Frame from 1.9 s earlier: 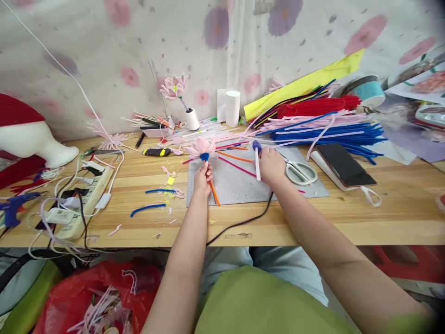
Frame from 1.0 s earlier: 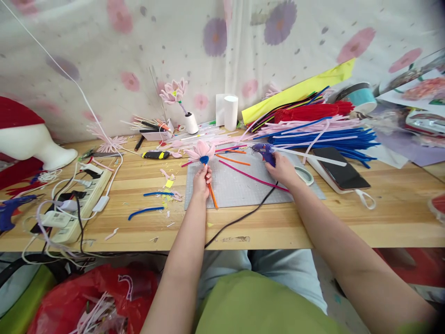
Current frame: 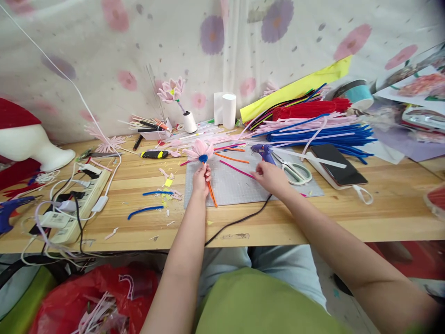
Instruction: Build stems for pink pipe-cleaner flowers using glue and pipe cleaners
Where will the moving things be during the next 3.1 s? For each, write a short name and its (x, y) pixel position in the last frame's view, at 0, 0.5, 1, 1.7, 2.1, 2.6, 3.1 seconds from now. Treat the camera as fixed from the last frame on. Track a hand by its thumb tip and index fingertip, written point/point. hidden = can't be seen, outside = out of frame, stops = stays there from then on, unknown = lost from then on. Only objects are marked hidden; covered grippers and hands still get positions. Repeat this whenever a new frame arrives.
magenta pipe cleaner: (252, 175) (273, 181) (257, 175) (255, 174) (255, 172) (255, 173) (251, 177)
right hand: (251, 171)/(256, 170) (223, 158)/(224, 160) (215, 163)/(219, 165) (214, 163)/(217, 165) (214, 162)/(218, 164) (213, 161)/(217, 165) (211, 163)/(212, 166)

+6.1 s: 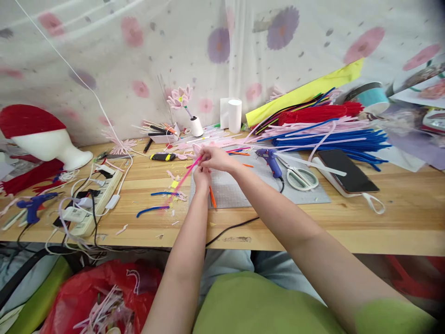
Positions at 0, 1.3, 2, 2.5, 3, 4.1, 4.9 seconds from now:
pink pipe-cleaner flower with blue base and orange stem: (207, 145) (198, 150) (208, 153) (202, 158) (206, 157) hidden (206, 152)
magenta pipe cleaner: (184, 177) hidden hidden (241, 179) (244, 187) (177, 178) (233, 163)
left hand: (207, 164)/(208, 167) (202, 156)/(199, 160) (204, 159)/(208, 160) (204, 163)/(206, 167) (209, 166)/(208, 166) unknown

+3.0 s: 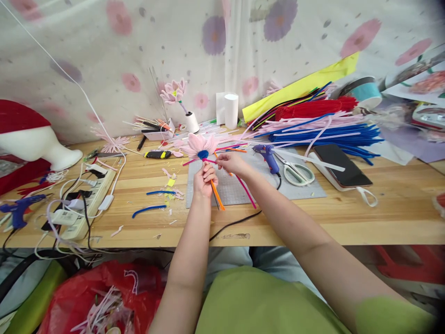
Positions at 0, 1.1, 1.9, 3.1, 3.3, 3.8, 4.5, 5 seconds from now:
pink pipe-cleaner flower with blue base and orange stem: (203, 154) hidden (203, 149) (204, 144) (200, 144) (199, 152) (206, 147) (207, 143)
magenta pipe cleaner: (242, 184) (173, 177) (231, 160) (193, 178) (183, 183) (227, 148) (229, 161) (209, 165)
right hand: (216, 164)/(216, 165) (189, 163)/(186, 165) (208, 163)/(205, 162) (196, 163)/(186, 160) (198, 163)/(187, 159) (217, 151)/(215, 152) (210, 169)/(212, 170) (201, 169)/(191, 165)

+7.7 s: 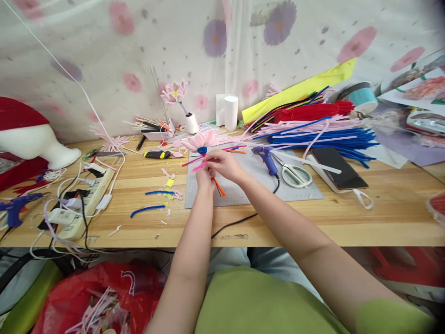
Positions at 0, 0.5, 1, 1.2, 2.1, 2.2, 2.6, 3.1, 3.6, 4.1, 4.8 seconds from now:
magenta pipe cleaner: (199, 167) (227, 156) (242, 156) (234, 147) (238, 145) (238, 148) (239, 164) (212, 152) (192, 176) (229, 150) (212, 156)
right hand: (208, 162)/(202, 162) (227, 154)/(227, 156) (222, 153)/(224, 153) (214, 152)/(217, 152) (219, 151)/(222, 152) (220, 153)/(224, 154) (225, 164)/(226, 165) (213, 173)/(216, 173) (202, 170)/(194, 170) (225, 150)/(221, 153) (215, 172)/(218, 177)

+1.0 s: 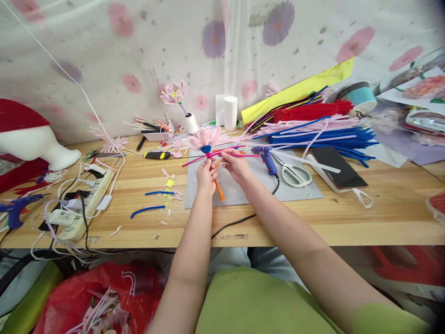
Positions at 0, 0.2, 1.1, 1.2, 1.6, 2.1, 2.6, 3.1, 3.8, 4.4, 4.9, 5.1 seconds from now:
magenta pipe cleaner: (241, 156) (233, 148) (237, 146) (237, 148) (239, 164) (211, 153) (192, 176) (228, 151) (211, 157) (191, 168) (228, 157) (231, 156)
right hand: (222, 154)/(223, 153) (213, 153)/(217, 152) (218, 152)/(222, 153) (220, 153)/(223, 155) (224, 164)/(226, 166) (213, 174)/(216, 174) (202, 170)/(194, 171) (224, 150)/(221, 153) (215, 173)/(218, 177) (205, 161)/(197, 160) (222, 157)/(219, 156) (227, 155)/(224, 154)

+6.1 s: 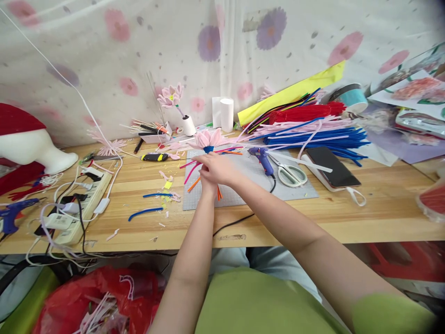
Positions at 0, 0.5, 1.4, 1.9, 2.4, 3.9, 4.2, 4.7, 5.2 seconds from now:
pink pipe-cleaner flower with blue base and orange stem: (209, 148) (199, 148) (200, 151) (203, 150) (206, 149) (212, 152) (213, 151) (205, 151) (216, 149)
magenta pipe cleaner: (191, 171) (209, 159) (195, 169) (206, 165) (220, 161) (205, 170) (204, 176) (216, 161) (218, 159)
right hand: (204, 169)/(194, 163) (220, 156)/(218, 157) (216, 163)/(216, 164) (207, 165)/(203, 167) (222, 162)/(222, 163) (215, 162)/(216, 158) (209, 170)/(204, 172) (225, 159)/(223, 161) (210, 175)/(212, 177)

